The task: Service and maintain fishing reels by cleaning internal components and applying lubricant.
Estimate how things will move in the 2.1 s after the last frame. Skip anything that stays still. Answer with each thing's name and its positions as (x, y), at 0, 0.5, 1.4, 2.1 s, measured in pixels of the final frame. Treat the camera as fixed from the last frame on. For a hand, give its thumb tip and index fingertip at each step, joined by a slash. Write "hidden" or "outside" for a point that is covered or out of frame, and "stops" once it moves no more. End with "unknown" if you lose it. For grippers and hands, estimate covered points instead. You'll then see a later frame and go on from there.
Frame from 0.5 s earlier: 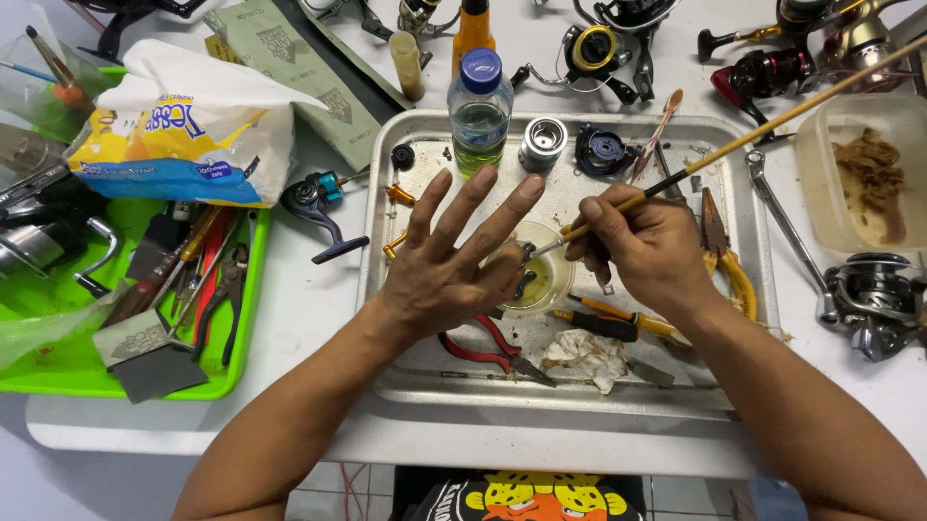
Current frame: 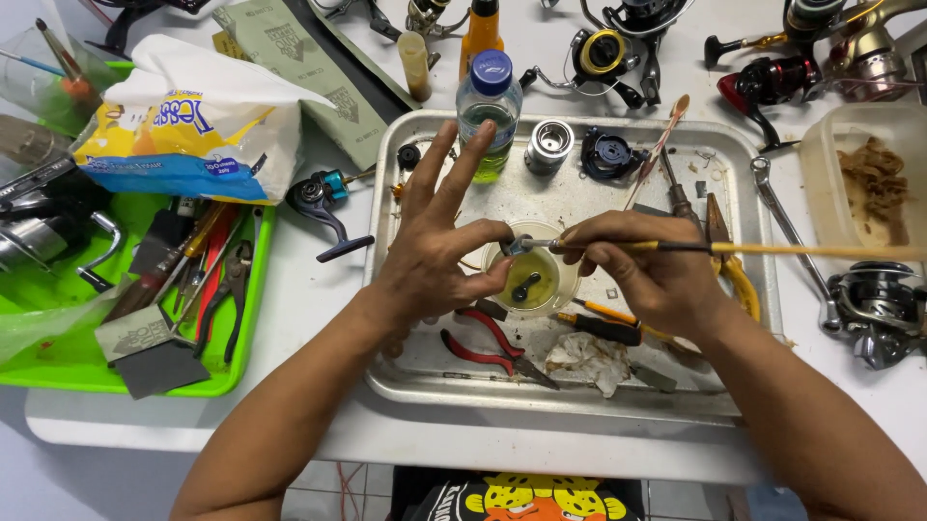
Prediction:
long yellow-handled paintbrush: (739, 249) (722, 280) (656, 361) (724, 193)
right hand: (587, 250)/(566, 241) (564, 260)/(574, 255) (543, 286)/(553, 262) (613, 217)/(586, 219)

